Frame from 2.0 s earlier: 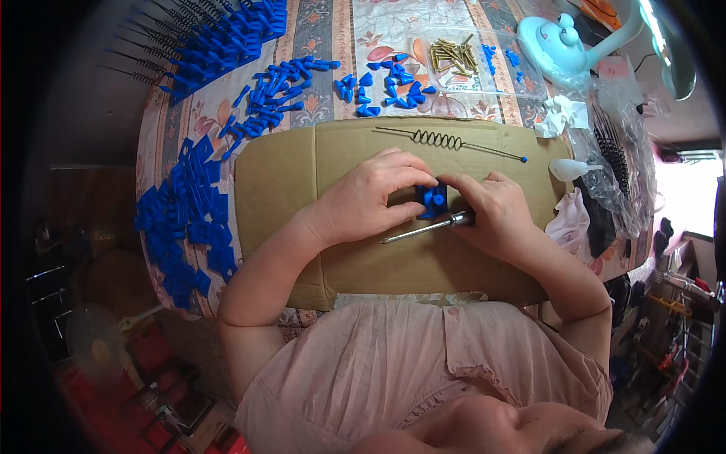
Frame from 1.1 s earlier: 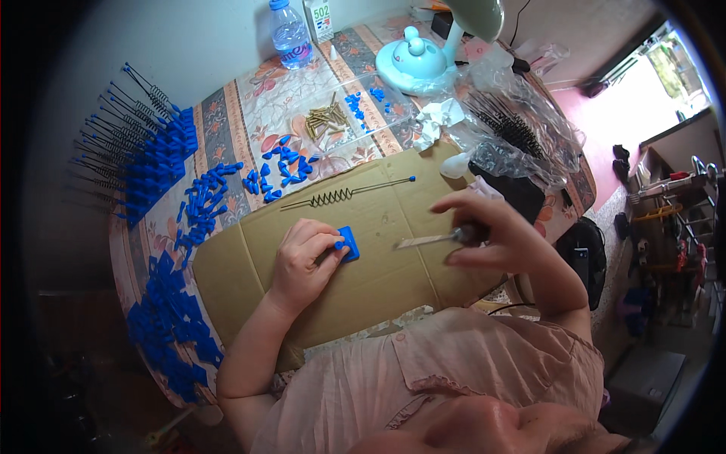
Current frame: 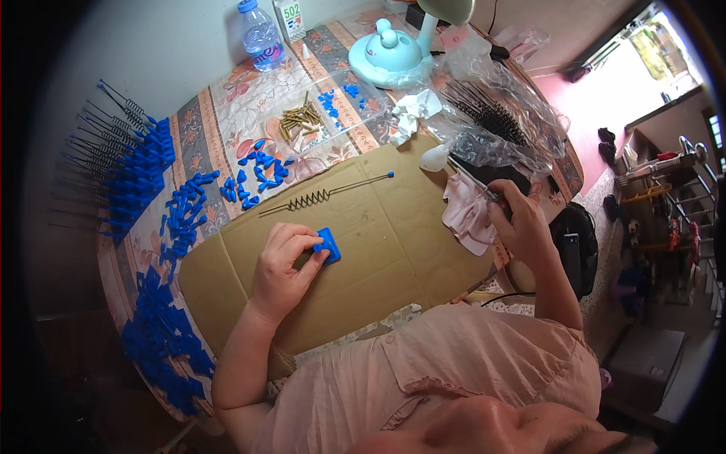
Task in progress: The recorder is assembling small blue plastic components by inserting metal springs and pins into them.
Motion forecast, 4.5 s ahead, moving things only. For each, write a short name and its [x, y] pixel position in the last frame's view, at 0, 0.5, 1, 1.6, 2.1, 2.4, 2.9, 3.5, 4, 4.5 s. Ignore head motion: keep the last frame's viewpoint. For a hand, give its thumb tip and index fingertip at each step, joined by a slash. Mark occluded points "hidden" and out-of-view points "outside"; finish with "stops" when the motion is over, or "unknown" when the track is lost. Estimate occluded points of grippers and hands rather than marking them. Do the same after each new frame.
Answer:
screwdriver with dark red handle: [485, 190] [484, 199] [489, 204] stops
coiled metal spring wire with blue tip: [310, 200] [310, 200] [310, 200] [310, 200] [310, 200] [310, 200] [310, 200] [315, 197] [305, 203] [291, 211]
left hand: [323, 251]/[319, 243] [320, 251]/[316, 243] [321, 252]/[316, 243] [323, 250]/[318, 242] [327, 249]/[320, 237] [330, 256]/[317, 228] [330, 256]/[320, 232] [333, 260]/[320, 230] [277, 229]/[275, 213] [274, 228]/[272, 212]
right hand: [495, 207]/[495, 190] [491, 215]/[494, 198] [514, 207]/[521, 172] [518, 204]/[532, 165] [466, 205]/[471, 188] [382, 252]/[371, 235] [340, 248]/[335, 235] [366, 196]/[347, 176] [363, 201]/[359, 196] [354, 233]/[336, 216]

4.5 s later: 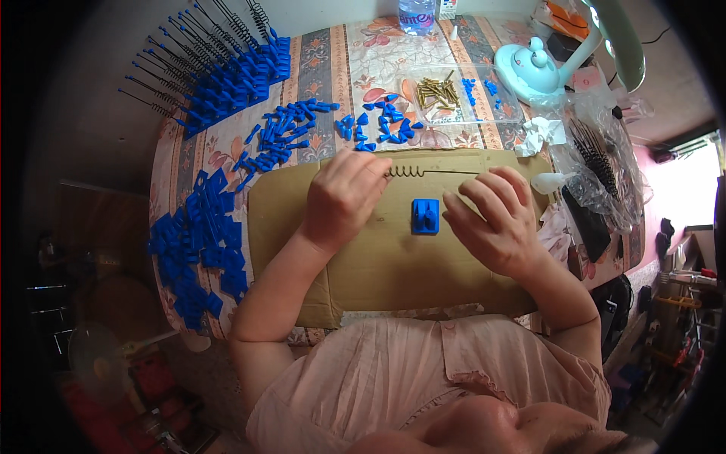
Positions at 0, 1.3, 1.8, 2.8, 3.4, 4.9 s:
coiled metal spring wire with blue tip: [405, 171] [362, 143] [381, 148] [387, 162] [409, 189] [560, 209]
left hand: [382, 180]/[390, 164] [372, 165]/[375, 157] [383, 172]/[385, 160] [386, 182]/[388, 167] [383, 196]/[393, 179] [431, 232]/[439, 221]
right hand: [463, 217]/[457, 194] [458, 250]/[468, 244] [522, 239]/[528, 232] [543, 224]/[547, 214] [507, 202]/[505, 189] [503, 208]/[504, 199]

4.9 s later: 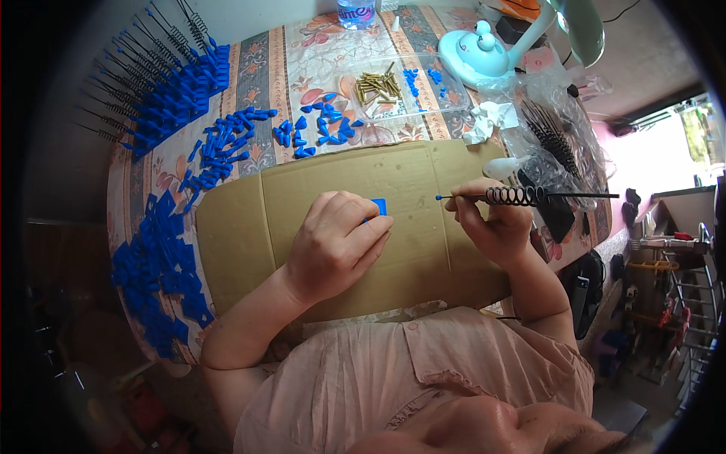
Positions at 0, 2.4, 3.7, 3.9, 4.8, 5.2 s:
coiled metal spring wire with blue tip: [516, 196] [518, 169] [432, 151] [411, 160] [399, 173] [399, 174]
right hand: [454, 201]/[454, 192] [467, 172]/[471, 180] [451, 189]/[451, 179] [449, 191]/[447, 181] [449, 197]/[445, 188] [451, 198]/[447, 191]

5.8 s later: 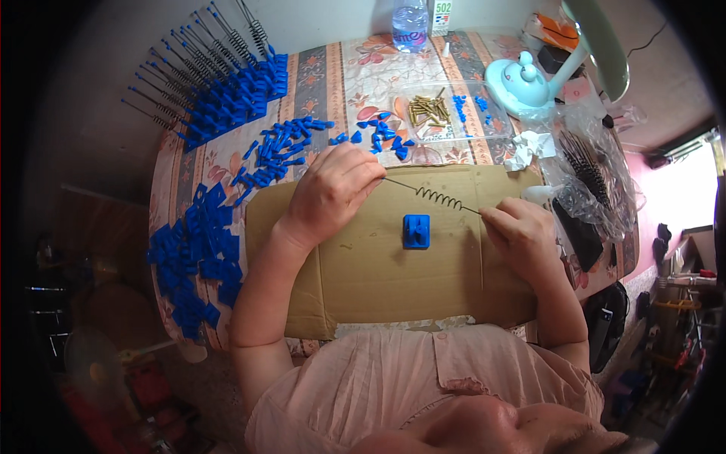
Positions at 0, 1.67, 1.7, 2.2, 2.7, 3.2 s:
coiled metal spring wire with blue tip: [439, 199] [382, 187] [381, 188] [377, 188] [374, 185] [370, 182]
left hand: [376, 181]/[379, 173] [355, 189]/[354, 185] [354, 189]/[353, 185] [351, 188]/[347, 187] [349, 187]/[347, 184] [346, 185]/[344, 182]
right hand: [491, 223]/[489, 215] [579, 261]/[594, 243] [583, 263]/[600, 244] [569, 250]/[595, 219] [570, 259]/[594, 224] [572, 262]/[594, 224]

